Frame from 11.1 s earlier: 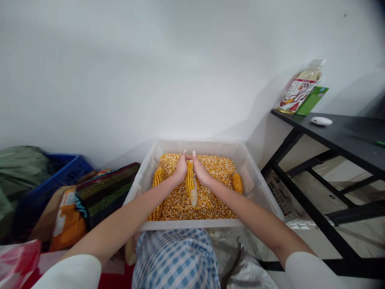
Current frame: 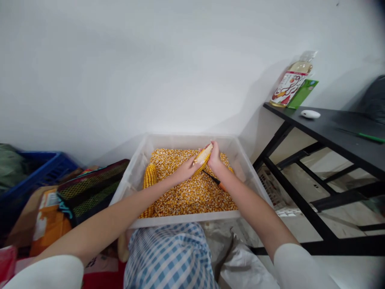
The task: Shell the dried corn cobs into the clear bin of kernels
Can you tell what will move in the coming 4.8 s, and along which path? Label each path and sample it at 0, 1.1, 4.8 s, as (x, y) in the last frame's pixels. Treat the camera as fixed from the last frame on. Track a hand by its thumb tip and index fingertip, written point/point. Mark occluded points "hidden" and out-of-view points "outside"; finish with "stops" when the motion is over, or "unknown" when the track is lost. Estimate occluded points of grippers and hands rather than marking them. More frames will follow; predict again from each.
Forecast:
partly shelled corn cob: (202, 159) (199, 161) (199, 170)
left hand: (201, 163)/(201, 156) (191, 153)/(197, 164) (198, 169)/(197, 177)
right hand: (212, 142)/(210, 146) (211, 144)/(209, 148) (207, 153)/(205, 155)

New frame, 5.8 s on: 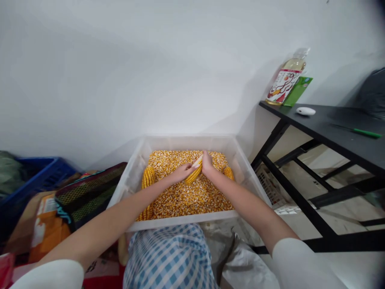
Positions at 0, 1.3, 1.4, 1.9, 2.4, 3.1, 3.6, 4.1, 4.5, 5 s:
partly shelled corn cob: (195, 169) (193, 167) (193, 167) (187, 167) (179, 163) (178, 161) (175, 167) (177, 171) (169, 163) (163, 161)

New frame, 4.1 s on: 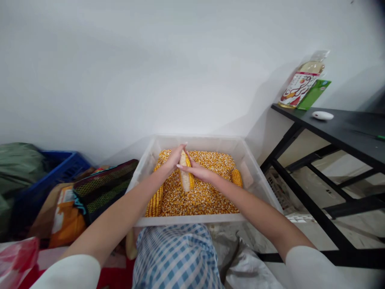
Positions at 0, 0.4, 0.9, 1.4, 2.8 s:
partly shelled corn cob: (186, 170) (179, 162) (174, 160) stops
left hand: (186, 145)/(186, 150) (172, 139)/(173, 145) (166, 138)/(168, 143) unknown
right hand: (180, 166)/(177, 157) (186, 166)/(178, 166) (177, 178)/(173, 165) (175, 183)/(174, 160) (171, 185)/(178, 155)

